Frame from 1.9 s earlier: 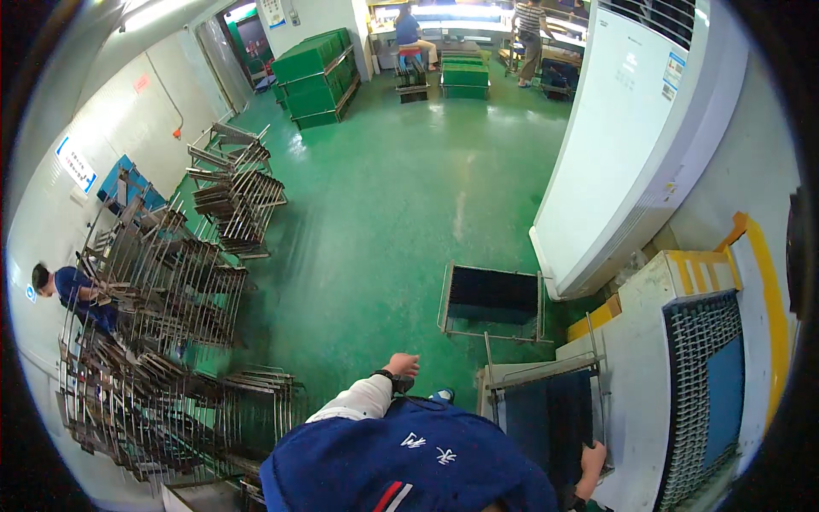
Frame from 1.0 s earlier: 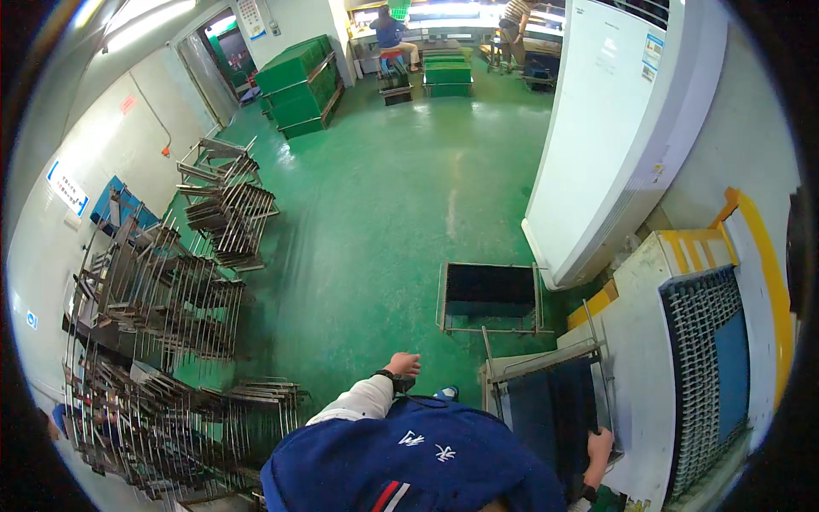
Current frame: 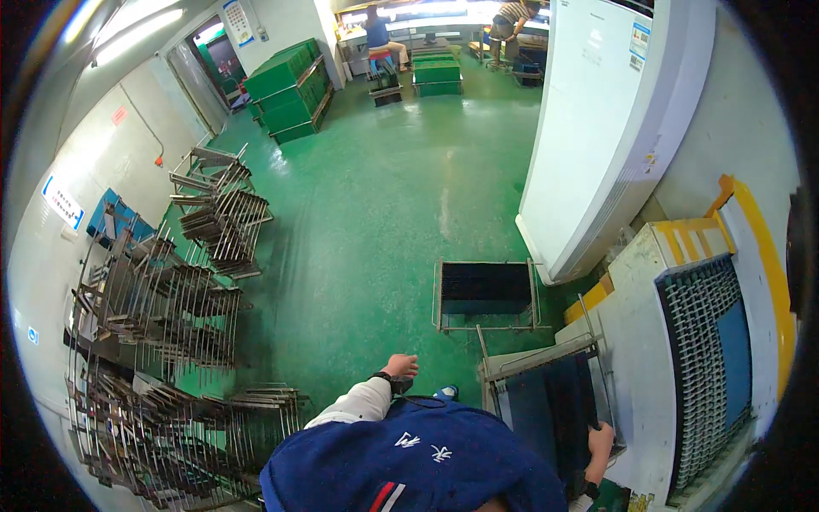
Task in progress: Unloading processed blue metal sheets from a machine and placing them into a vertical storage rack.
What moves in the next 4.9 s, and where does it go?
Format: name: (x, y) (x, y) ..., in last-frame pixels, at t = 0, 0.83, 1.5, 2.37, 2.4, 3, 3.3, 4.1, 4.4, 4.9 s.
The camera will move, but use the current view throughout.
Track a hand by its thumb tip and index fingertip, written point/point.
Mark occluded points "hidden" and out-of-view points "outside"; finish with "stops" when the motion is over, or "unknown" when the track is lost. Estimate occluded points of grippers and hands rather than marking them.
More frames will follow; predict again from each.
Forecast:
blue metal sheet: (571, 410) (571, 408) (570, 409) (571, 409) (573, 409) (646, 409) (702, 396) (710, 393) (715, 389) (715, 374)
right hand: (591, 428)/(596, 425) (591, 425)/(597, 424) (591, 426)/(596, 425) (593, 430)/(600, 428) (595, 429)/(603, 427) (646, 440)/(650, 448) (690, 462)/(688, 465) (669, 420)/(658, 418) (676, 415)/(668, 410) (651, 408)/(640, 409)

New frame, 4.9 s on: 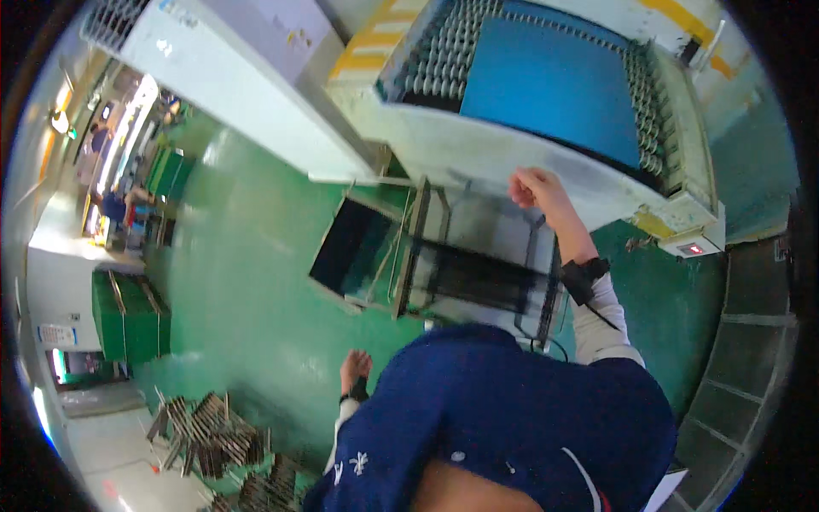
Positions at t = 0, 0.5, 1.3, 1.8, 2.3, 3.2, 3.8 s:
blue metal sheet: hidden (470, 265) (469, 267) (477, 250) (479, 243) stops
right hand: (522, 174)/(517, 185) (488, 255)/(495, 250) (500, 252)/(505, 247) (498, 240)/(498, 232) (501, 237)/(506, 229) (507, 236)/(512, 225) (499, 239)/(506, 229)

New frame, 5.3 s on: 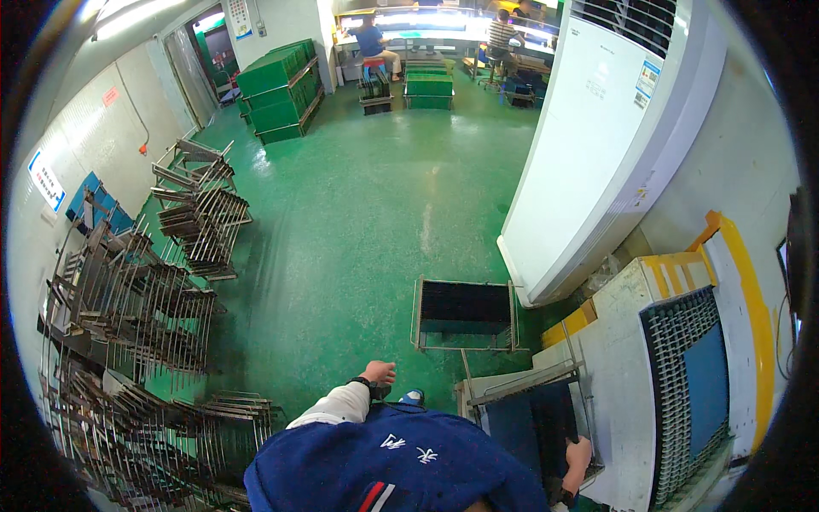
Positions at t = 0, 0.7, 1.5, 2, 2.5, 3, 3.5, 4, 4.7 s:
blue metal sheet: (554, 430) (554, 431) (554, 431) (553, 431) (553, 430) (552, 430) (551, 433) (571, 443) (688, 404)
right hand: (569, 440)/(574, 440) (566, 441)/(574, 440) (567, 440)/(574, 439) (566, 441)/(573, 439) (567, 441)/(575, 439) (567, 440)/(574, 441) (564, 443)/(570, 442) (608, 452)/(614, 456) (649, 479)/(660, 474)

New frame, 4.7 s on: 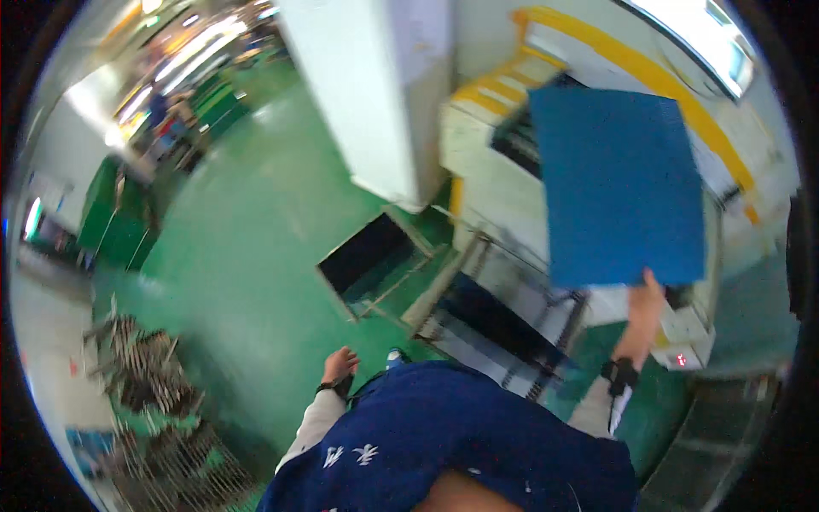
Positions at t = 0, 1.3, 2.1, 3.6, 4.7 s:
right hand: (640, 279)/(648, 268) (612, 247)/(601, 249) (604, 244)/(593, 247) (521, 317)/(532, 310) (522, 316)/(534, 309)

